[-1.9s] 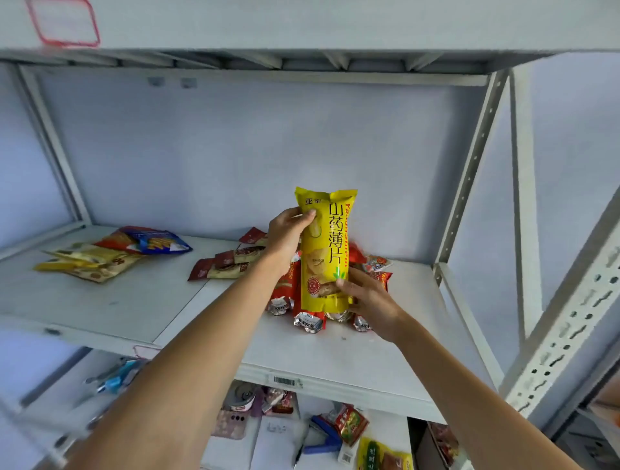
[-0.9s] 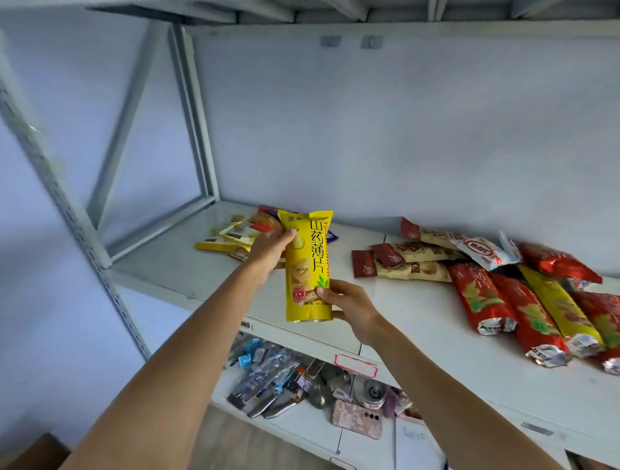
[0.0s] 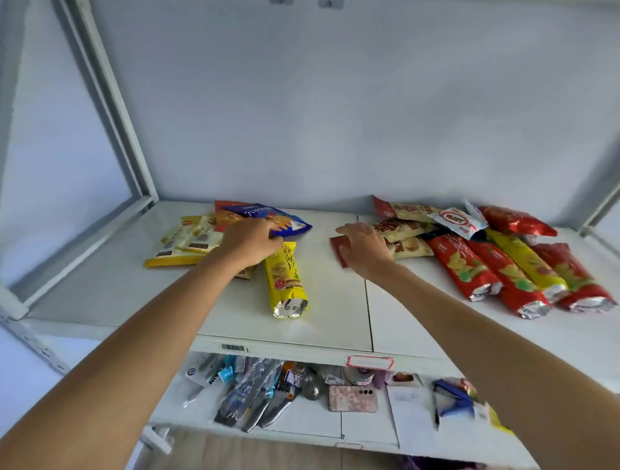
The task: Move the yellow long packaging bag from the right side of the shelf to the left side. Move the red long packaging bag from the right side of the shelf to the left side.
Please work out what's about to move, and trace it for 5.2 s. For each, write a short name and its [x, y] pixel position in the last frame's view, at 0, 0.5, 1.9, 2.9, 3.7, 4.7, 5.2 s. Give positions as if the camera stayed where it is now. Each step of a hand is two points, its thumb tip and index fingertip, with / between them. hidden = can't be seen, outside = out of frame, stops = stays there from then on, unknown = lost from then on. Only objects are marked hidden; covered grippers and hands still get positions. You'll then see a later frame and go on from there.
red long snack bag: [572, 276] [572, 276] [562, 275] outside outside [562, 230] [398, 280]
left hand: [282, 236]/[277, 230] [376, 276]/[369, 269] [559, 252]/[537, 252] outside outside outside [441, 246]/[417, 250]
right hand: [343, 242]/[337, 227] [455, 297]/[458, 273] [587, 277]/[594, 281] outside outside [601, 290]/[619, 255] [475, 352]/[433, 314]

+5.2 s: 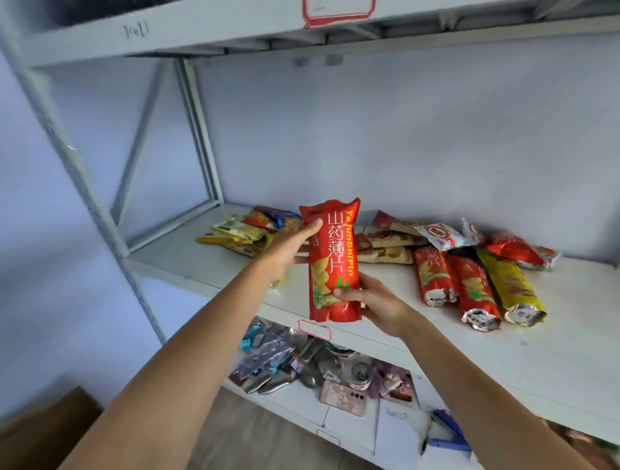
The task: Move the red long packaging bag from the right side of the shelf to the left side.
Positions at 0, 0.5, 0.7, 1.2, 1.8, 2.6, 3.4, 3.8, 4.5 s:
red long snack bag: [333, 260] [282, 253] [272, 242] [275, 215] stops
red long snack bag: [434, 275] [434, 275] [434, 275] [434, 275] [434, 275] [434, 275] [427, 276] [409, 269] [417, 253]
left hand: [324, 220]/[322, 228] [261, 213]/[257, 223] [249, 202]/[247, 215] [238, 192]/[242, 205] [275, 211]/[279, 214] [376, 234]/[375, 240] [358, 251]/[359, 256] [372, 250]/[368, 258] [411, 206]/[409, 210]
right hand: [334, 297]/[331, 278] [277, 263]/[288, 259] [265, 257]/[276, 247] [259, 213]/[268, 217] [301, 226]/[315, 221] [416, 271]/[442, 264] [418, 290]/[448, 277] [396, 295]/[436, 276] [412, 288]/[449, 264]

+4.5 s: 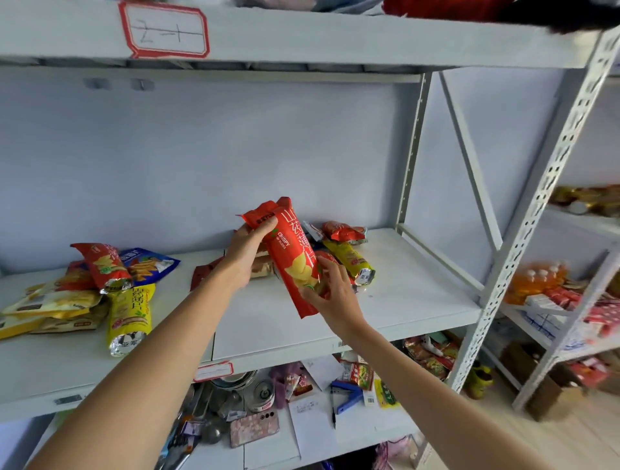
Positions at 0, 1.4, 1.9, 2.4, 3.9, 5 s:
red long snack bag: [291, 256] [347, 241] [280, 261] [182, 269] [173, 276] [173, 276]
left hand: [276, 218]/[273, 222] [360, 194]/[347, 222] [285, 215]/[267, 228] [136, 221]/[141, 243] [101, 252]/[103, 247] [263, 267]/[259, 269]
right hand: [298, 285]/[317, 256] [367, 265]/[356, 255] [293, 296]/[304, 261] [165, 306]/[185, 280] [164, 258]/[178, 251] [328, 283]/[334, 274]

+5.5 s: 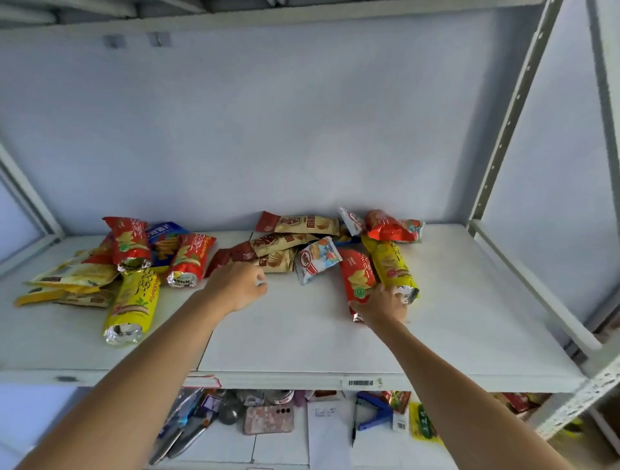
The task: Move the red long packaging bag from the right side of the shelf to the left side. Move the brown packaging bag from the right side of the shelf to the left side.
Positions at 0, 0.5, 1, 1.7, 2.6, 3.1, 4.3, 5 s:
red long snack bag: [357, 277] [353, 233] [312, 245] [300, 208] [179, 242] [105, 247] [98, 259] [98, 259]
left hand: [266, 280]/[264, 273] [320, 228]/[319, 239] [290, 184]/[307, 202] [287, 151]/[261, 180] [146, 185]/[157, 206] [71, 198]/[87, 219] [191, 234]/[191, 228] [202, 254]/[197, 252]
right hand: [352, 300]/[380, 287] [364, 275]/[358, 263] [335, 301]/[312, 283] [297, 269]/[339, 227] [183, 276]/[190, 263] [88, 269]/[119, 259] [250, 251]/[257, 243] [279, 266]/[269, 252]

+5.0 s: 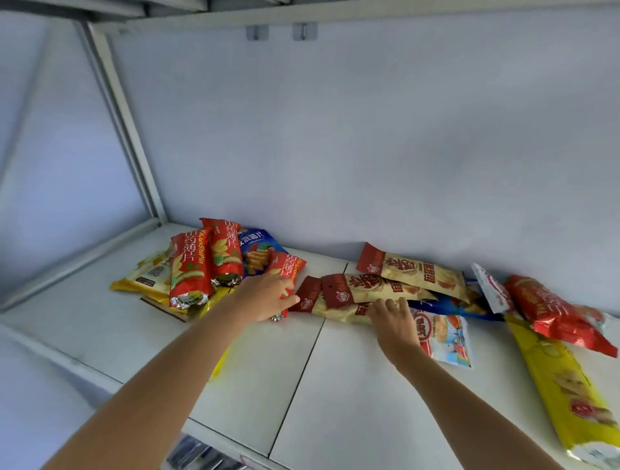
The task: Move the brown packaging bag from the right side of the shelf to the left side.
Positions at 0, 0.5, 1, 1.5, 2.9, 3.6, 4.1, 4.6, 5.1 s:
brown and tan snack bag: [376, 288] [365, 269] [364, 299] [358, 340] outside [282, 447] [165, 409] [134, 340] [164, 319]
left hand: [299, 294]/[291, 287] [312, 276]/[304, 270] [325, 269]/[336, 270] [315, 329]/[314, 340] outside outside outside/[8, 409] outside/[13, 351] outside/[43, 317]
right hand: [382, 325]/[372, 303] [407, 287]/[398, 290] [401, 374]/[397, 362] outside/[440, 438] unknown

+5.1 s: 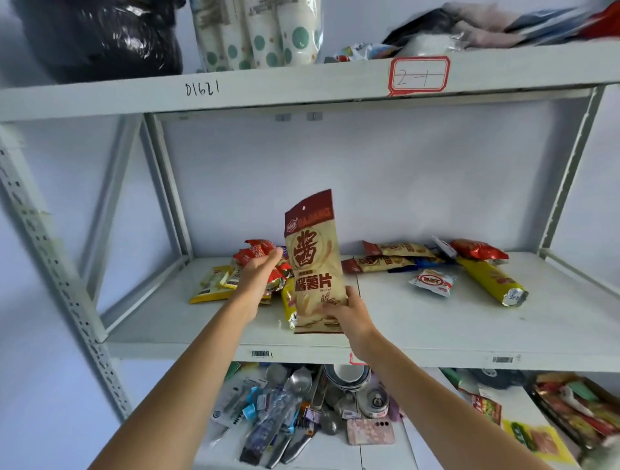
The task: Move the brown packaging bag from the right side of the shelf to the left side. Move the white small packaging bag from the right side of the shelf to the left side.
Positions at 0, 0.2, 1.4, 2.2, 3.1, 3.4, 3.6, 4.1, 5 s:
small white snack packet: [432, 282] [432, 282] [432, 282] [432, 282] [432, 282] [427, 281] [440, 278] [462, 268] [452, 236]
left hand: [283, 245]/[284, 255] [289, 256]/[288, 263] [302, 243]/[301, 242] [391, 271]/[389, 270] [410, 287]/[408, 290] [397, 289]/[398, 293] [407, 274]/[403, 273] [456, 249]/[444, 256] [436, 221]/[407, 227]
right hand: [316, 310]/[327, 290] [318, 295]/[319, 286] [332, 258]/[331, 257] [433, 290]/[433, 282] [454, 293]/[430, 270] [438, 296]/[427, 277] [447, 283]/[445, 274] [479, 258]/[468, 255] [461, 242]/[456, 239]

